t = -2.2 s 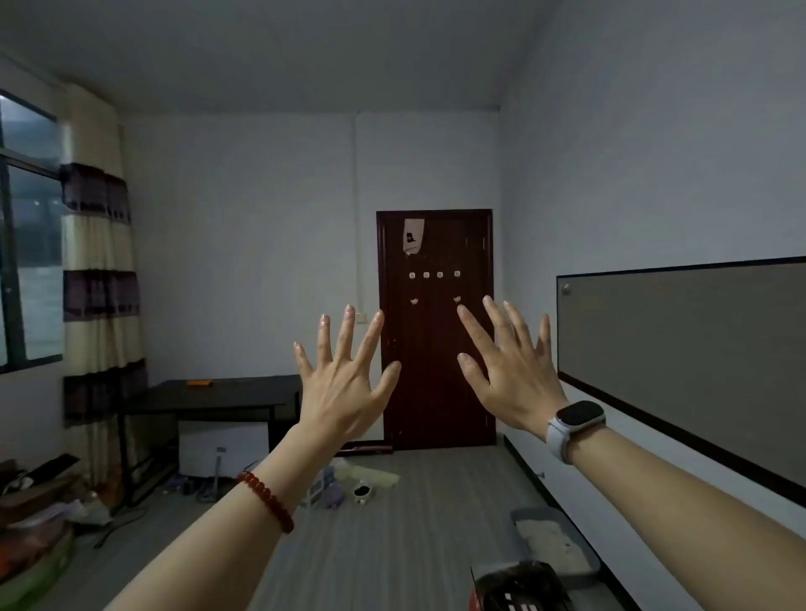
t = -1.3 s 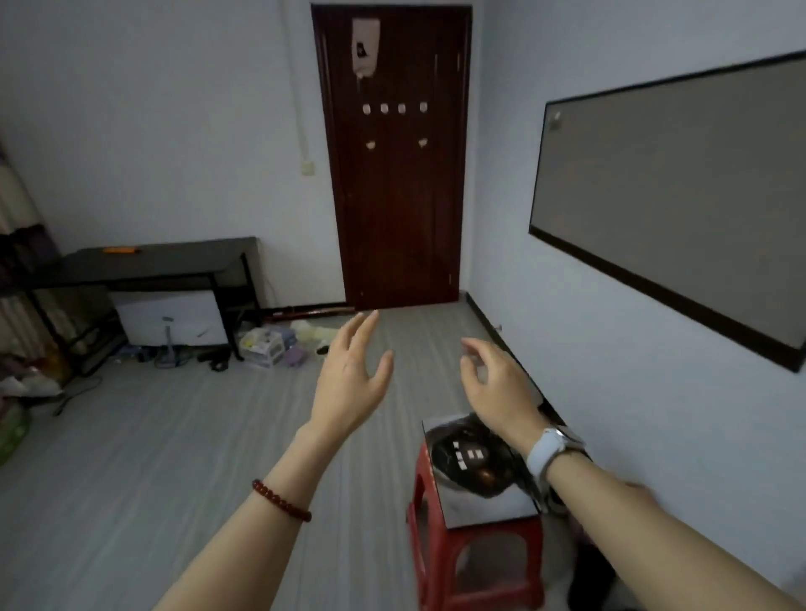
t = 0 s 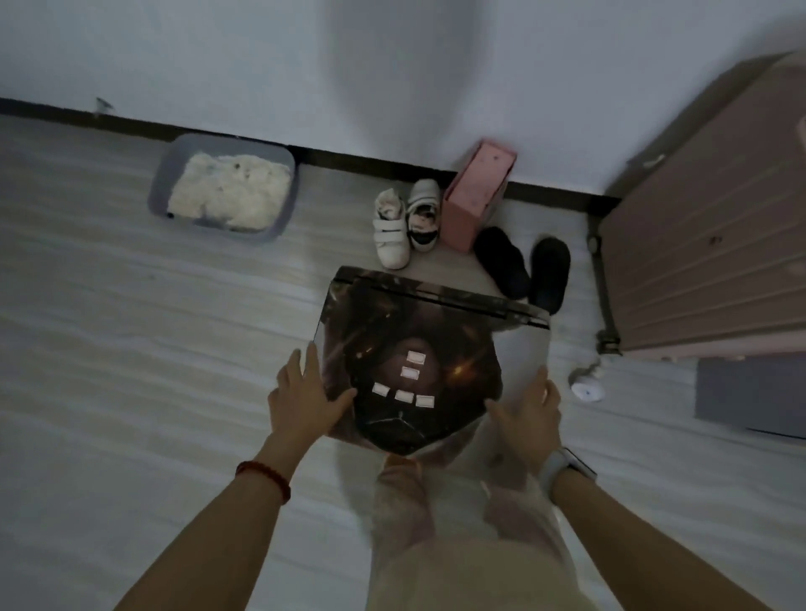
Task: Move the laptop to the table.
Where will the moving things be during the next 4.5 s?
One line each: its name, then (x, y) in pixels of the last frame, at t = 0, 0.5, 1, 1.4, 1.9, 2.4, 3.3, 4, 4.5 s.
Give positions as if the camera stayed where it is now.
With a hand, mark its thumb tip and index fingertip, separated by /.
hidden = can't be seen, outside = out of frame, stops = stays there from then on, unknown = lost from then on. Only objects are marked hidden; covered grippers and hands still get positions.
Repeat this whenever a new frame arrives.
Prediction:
laptop with printed lid: (431, 370) (421, 383) (301, 497) outside hidden hidden hidden outside outside
left hand: (355, 388)/(306, 344) (368, 381)/(321, 322) (210, 525)/(104, 507) outside unknown
right hand: (485, 402)/(540, 365) (476, 393)/(540, 359) (387, 443)/(446, 338) outside unknown

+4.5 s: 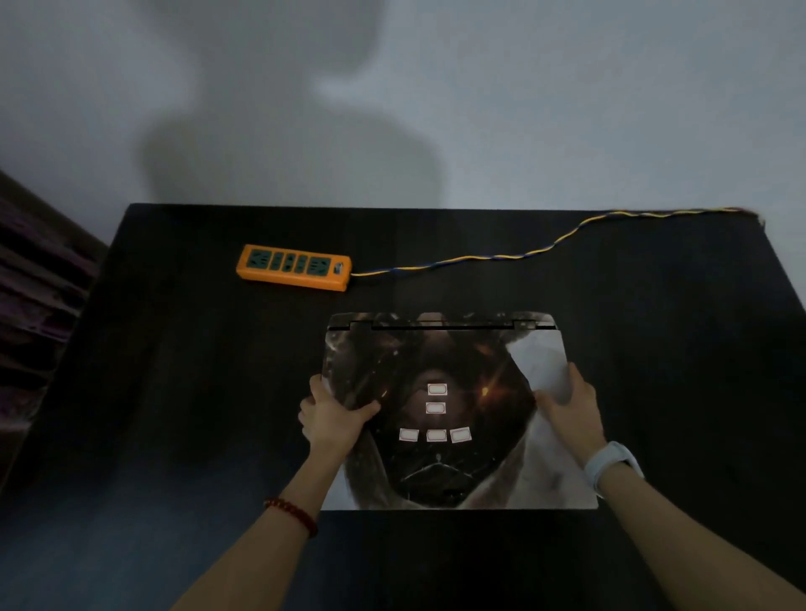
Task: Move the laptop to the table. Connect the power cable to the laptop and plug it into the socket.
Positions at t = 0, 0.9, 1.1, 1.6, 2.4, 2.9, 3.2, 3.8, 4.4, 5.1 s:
left hand: (378, 405)/(323, 373) (371, 422)/(327, 391) (297, 510)/(253, 484) outside outside outside unknown
right hand: (531, 393)/(564, 366) (503, 420)/(522, 384) (410, 470)/(404, 445) outside outside outside unknown

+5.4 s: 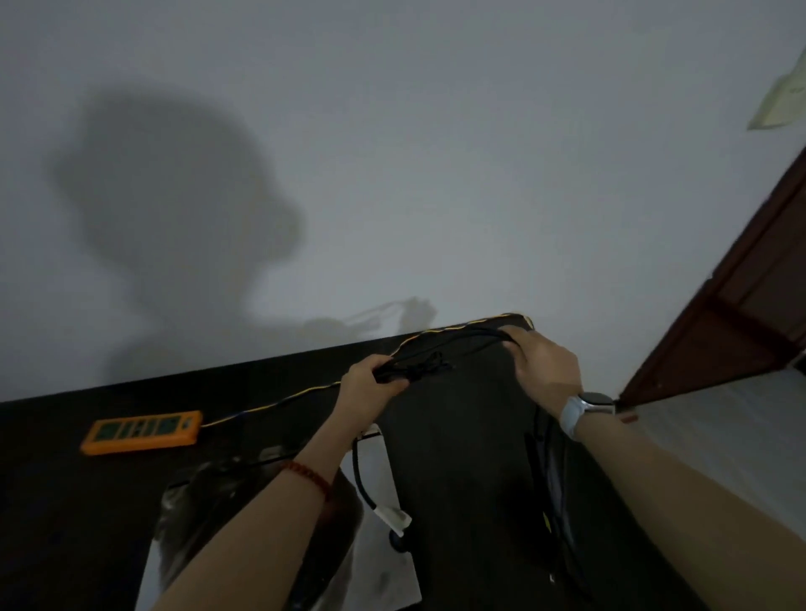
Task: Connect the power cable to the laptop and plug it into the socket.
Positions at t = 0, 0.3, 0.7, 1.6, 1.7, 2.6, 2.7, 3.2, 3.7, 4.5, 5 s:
black power adapter with cable: (460, 353) (434, 343) (429, 350) (481, 419) (480, 418) (387, 378) (382, 382) (384, 374) (392, 370) stops
left hand: (405, 382)/(398, 361) (388, 379)/(383, 363) (381, 395)/(373, 383) (459, 504)/(455, 498) (447, 475)/(452, 473) (285, 436)/(275, 409) (269, 453)/(262, 438) (312, 436)/(314, 438) (312, 438)/(307, 445) (304, 439)/(304, 427) (306, 440)/(303, 434)
right hand: (504, 337)/(499, 323) (472, 328)/(470, 318) (448, 341)/(444, 332) (468, 376)/(467, 362) (475, 386)/(476, 362) (319, 416)/(318, 427) (319, 414)/(319, 421) (360, 413)/(364, 414) (332, 415)/(331, 416) (328, 426)/(317, 430) (330, 424)/(320, 428)

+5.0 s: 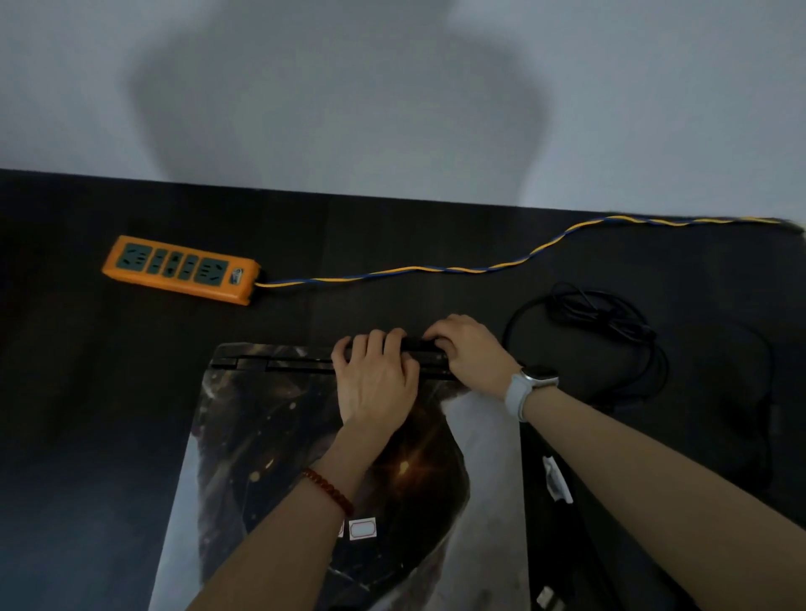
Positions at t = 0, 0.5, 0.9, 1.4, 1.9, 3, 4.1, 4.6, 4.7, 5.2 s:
black power adapter with cable: (604, 321) (617, 341) (733, 556) (799, 512) (487, 268) (339, 250) (337, 253) (324, 253) (323, 254) (336, 238)
orange power strip: (180, 270) (180, 270) (180, 270) (180, 270) (180, 270) (180, 270) (182, 269) (183, 270) (183, 270) (182, 243)
left hand: (402, 353)/(397, 337) (402, 356)/(395, 335) (583, 605)/(571, 535) (634, 519)/(641, 453) (265, 252)/(263, 229) (182, 240)/(169, 218) (182, 279)/(179, 246) (185, 285)/(173, 252) (186, 286)/(172, 253) (197, 260)/(179, 233)
right hand: (440, 337)/(422, 334) (495, 371)/(475, 340) (694, 559)/(777, 527) (747, 501)/outside (511, 337)/(479, 259) (213, 264)/(215, 249) (218, 245)/(218, 238) (197, 255)/(205, 250) (190, 261)/(198, 254) (204, 230)/(206, 218)

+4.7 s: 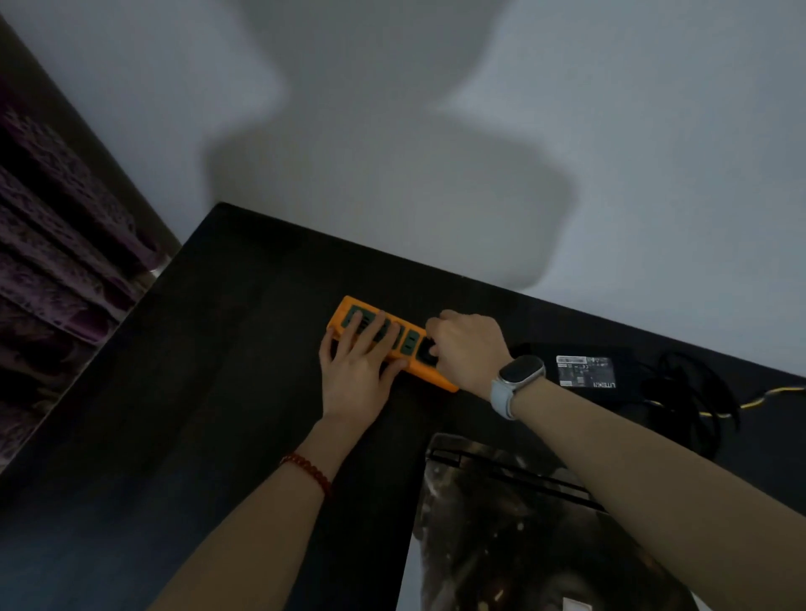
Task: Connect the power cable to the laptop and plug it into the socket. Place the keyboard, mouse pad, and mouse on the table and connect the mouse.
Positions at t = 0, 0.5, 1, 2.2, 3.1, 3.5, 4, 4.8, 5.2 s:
black power adapter with cable: (586, 374) (594, 361) (603, 358) hidden hidden hidden hidden hidden hidden
orange power strip: (397, 343) (400, 317) (413, 293) hidden hidden hidden hidden hidden hidden
left hand: (398, 360)/(392, 324) (408, 335)/(395, 304) (417, 303)/(405, 270) unknown
right hand: (426, 342)/(430, 335) (436, 312)/(435, 300) (449, 288)/(447, 274) unknown

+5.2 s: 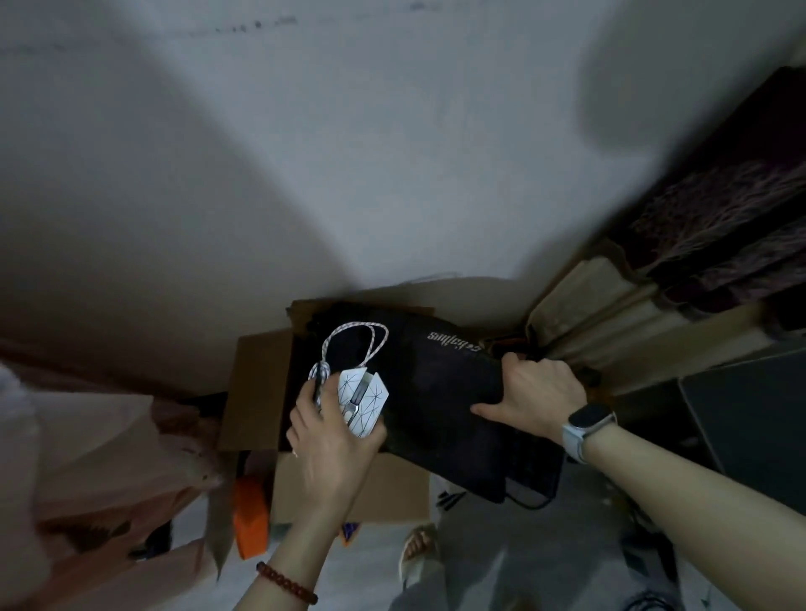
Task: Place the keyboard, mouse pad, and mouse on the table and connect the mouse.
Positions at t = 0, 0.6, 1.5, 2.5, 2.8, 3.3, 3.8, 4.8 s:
black keyboard: (526, 454) outside outside outside stops
black mouse pad: (416, 397) outside outside outside outside hidden hidden hidden
white wired mouse: (359, 402) outside outside outside outside outside hidden outside
left hand: (379, 417)/(333, 374) outside outside outside outside outside unknown
right hand: (470, 404)/(510, 374) outside unknown

